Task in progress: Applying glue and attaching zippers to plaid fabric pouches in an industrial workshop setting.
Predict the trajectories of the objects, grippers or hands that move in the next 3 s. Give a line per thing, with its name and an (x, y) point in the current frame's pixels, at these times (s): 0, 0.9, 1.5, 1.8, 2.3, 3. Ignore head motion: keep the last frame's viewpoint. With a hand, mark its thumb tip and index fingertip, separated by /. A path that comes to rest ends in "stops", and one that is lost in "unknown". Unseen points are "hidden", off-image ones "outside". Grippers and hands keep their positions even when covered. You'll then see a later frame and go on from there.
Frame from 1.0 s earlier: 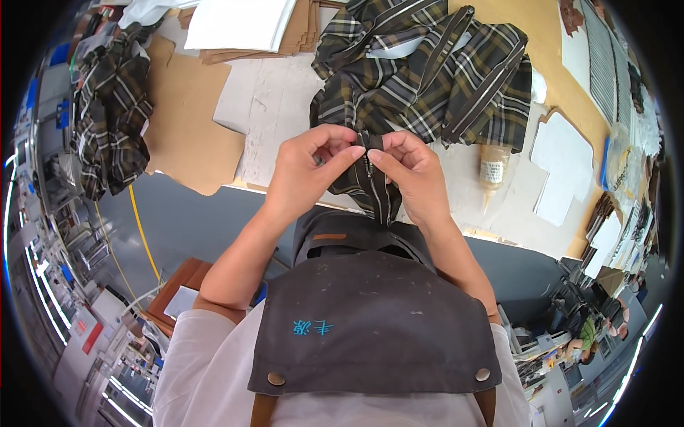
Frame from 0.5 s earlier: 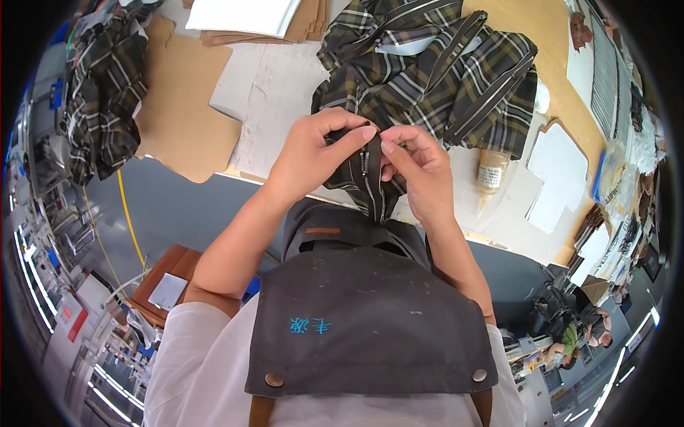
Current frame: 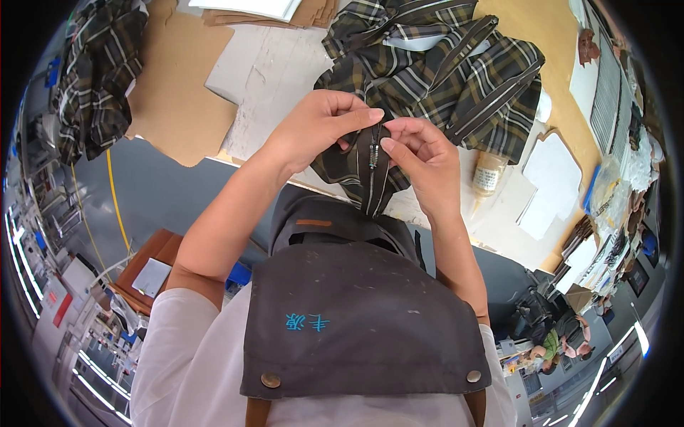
left hand: (380, 113)/(372, 126) (387, 120)/(374, 130) (384, 121)/(375, 127) (380, 119)/(373, 128) (380, 123)/(373, 126) (382, 132)/(376, 131)
right hand: (386, 142)/(389, 127) (393, 139)/(397, 123) (396, 139)/(398, 131) (396, 137)/(398, 131) (393, 143)/(402, 142) (395, 147)/(399, 147)

